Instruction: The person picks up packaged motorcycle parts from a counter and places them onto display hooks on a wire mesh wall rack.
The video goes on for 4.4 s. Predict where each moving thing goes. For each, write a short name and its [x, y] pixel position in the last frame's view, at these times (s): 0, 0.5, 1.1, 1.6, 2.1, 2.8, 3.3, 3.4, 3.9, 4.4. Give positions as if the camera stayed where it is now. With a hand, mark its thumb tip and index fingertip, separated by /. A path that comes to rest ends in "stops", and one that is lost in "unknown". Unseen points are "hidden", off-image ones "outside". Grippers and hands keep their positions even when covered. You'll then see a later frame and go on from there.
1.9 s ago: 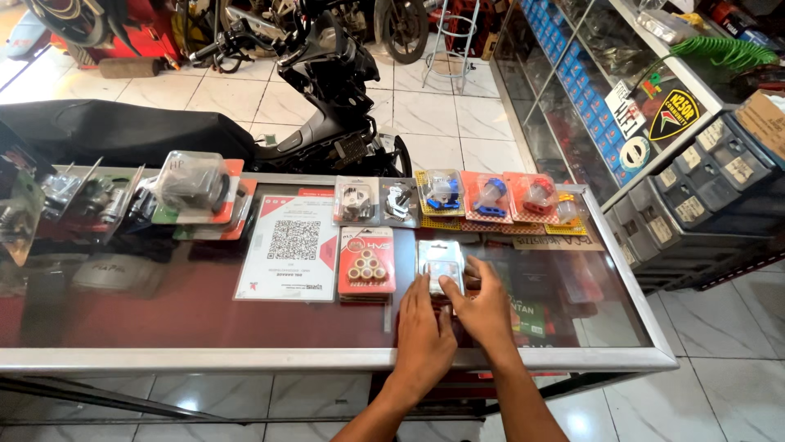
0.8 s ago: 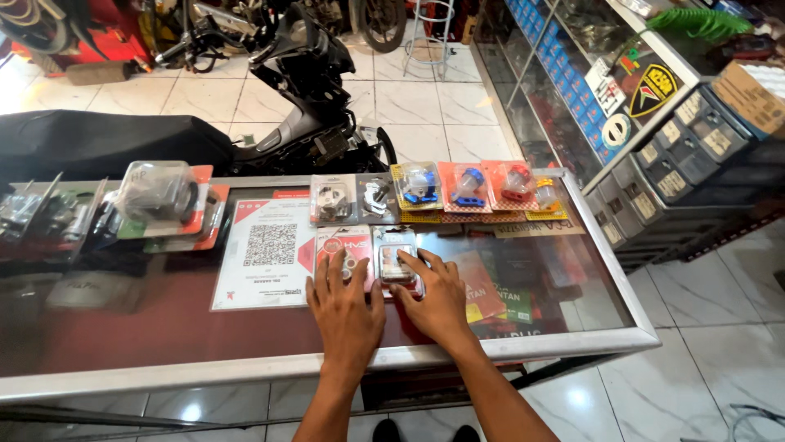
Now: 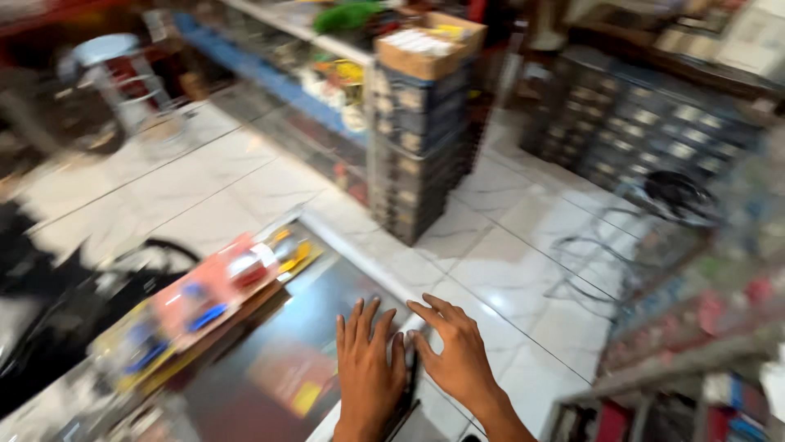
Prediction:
left hand: [398, 337]/[392, 311] [609, 283]/[616, 256] [738, 263]/[758, 241] outside outside outside outside outside outside outside
right hand: [412, 336]/[408, 303] [632, 282]/[642, 262] [767, 261]/outside outside outside outside outside outside outside outside

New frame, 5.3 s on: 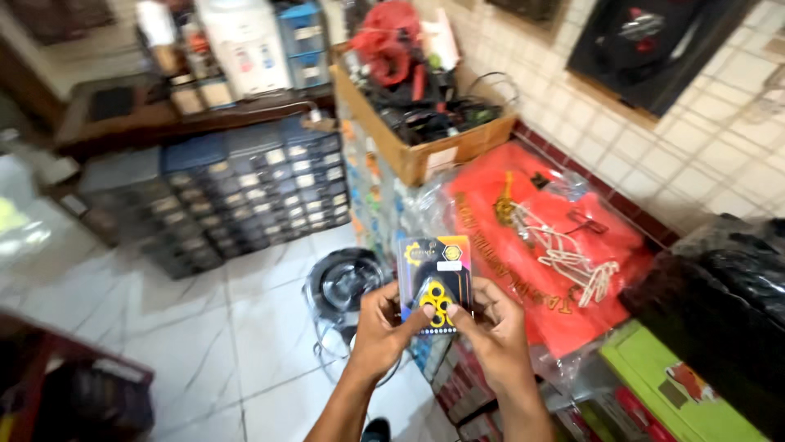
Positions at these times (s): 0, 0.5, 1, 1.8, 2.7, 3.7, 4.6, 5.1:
blister pack of yellow roller weights: [434, 285] outside outside hidden hidden hidden hidden hidden
left hand: [433, 311]/[434, 294] outside outside unknown
right hand: [451, 310]/[452, 286] outside/[346, 431] outside unknown

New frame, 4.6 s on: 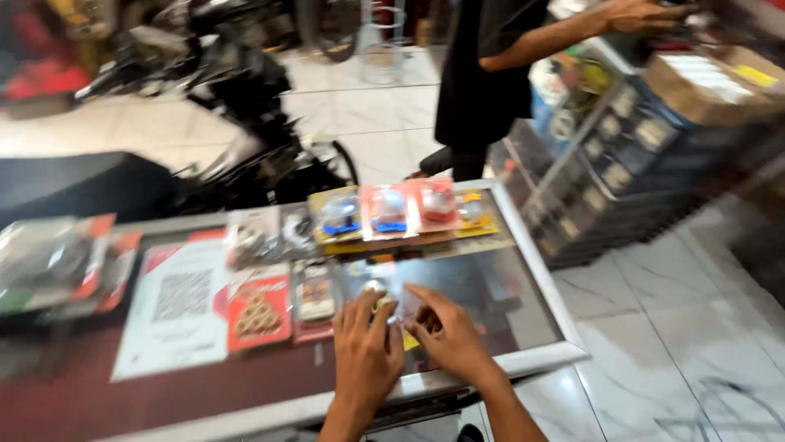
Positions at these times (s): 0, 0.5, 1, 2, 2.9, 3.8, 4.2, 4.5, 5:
left hand: [394, 327]/[391, 305] [610, 366]/[625, 347] outside outside unknown
right hand: [407, 327]/[406, 288] [626, 378]/[642, 349] outside outside unknown

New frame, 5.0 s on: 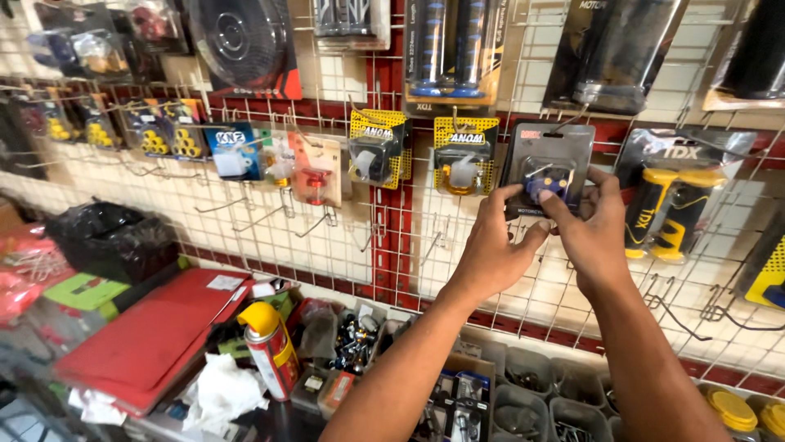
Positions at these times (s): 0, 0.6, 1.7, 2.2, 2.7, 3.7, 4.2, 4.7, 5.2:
grey blister pack with blue part: [548, 171] [556, 171] [566, 171] [573, 167] [584, 165] [602, 159] [620, 174] [564, 345] outside
left hand: [546, 227]/[517, 185] [543, 216]/[518, 184] [554, 200]/[530, 167] [553, 195]/[536, 162] [564, 195]/[543, 162] [580, 186]/[555, 147] [591, 214]/[535, 154] [553, 388]/[543, 348] outside
right hand: [546, 195]/[577, 169] [550, 202]/[572, 175] [562, 194]/[584, 165] [570, 188]/[587, 160] [578, 190]/[599, 160] [596, 184]/[617, 152] [608, 208]/[634, 166] [575, 389]/[578, 366] outside

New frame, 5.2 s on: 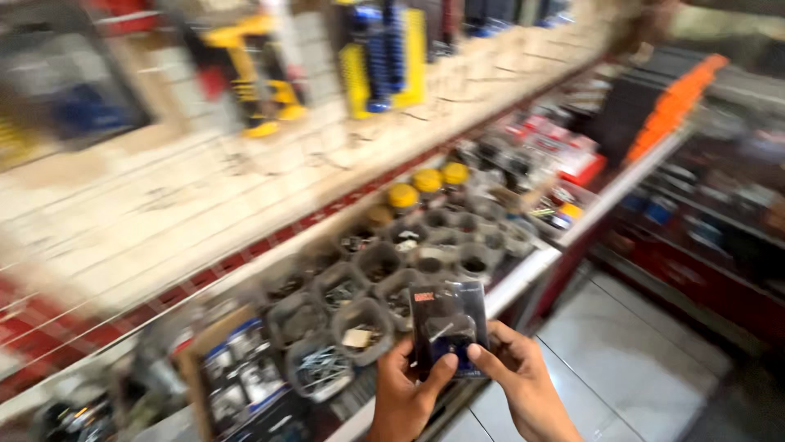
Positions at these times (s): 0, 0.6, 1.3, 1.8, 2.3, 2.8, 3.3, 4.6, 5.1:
grey blister pack with blue part: [449, 329] [681, 308] outside outside outside outside outside outside outside
left hand: [451, 357]/[448, 338] [697, 317]/[692, 307] outside outside outside outside outside outside outside
right hand: [471, 352]/[461, 339] [714, 325]/[700, 313] outside outside outside outside outside outside outside

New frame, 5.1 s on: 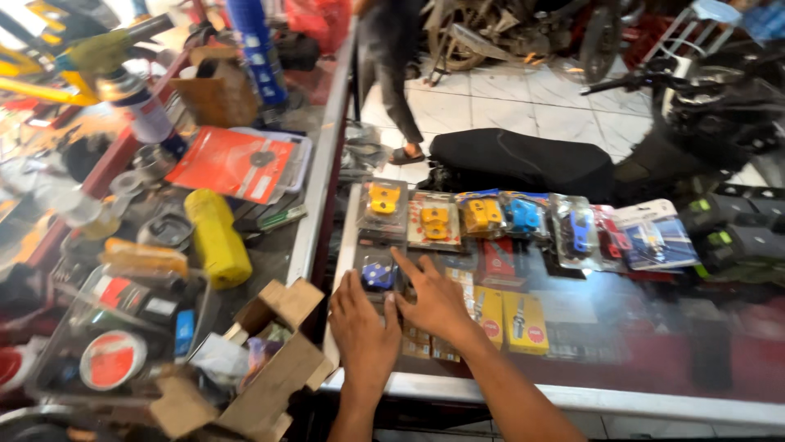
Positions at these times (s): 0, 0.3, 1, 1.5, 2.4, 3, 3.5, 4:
left hand: [390, 297]/[352, 272] [394, 301]/[359, 270] outside outside outside unknown
right hand: [392, 300]/[394, 246] [428, 316]/[438, 264] outside outside outside unknown

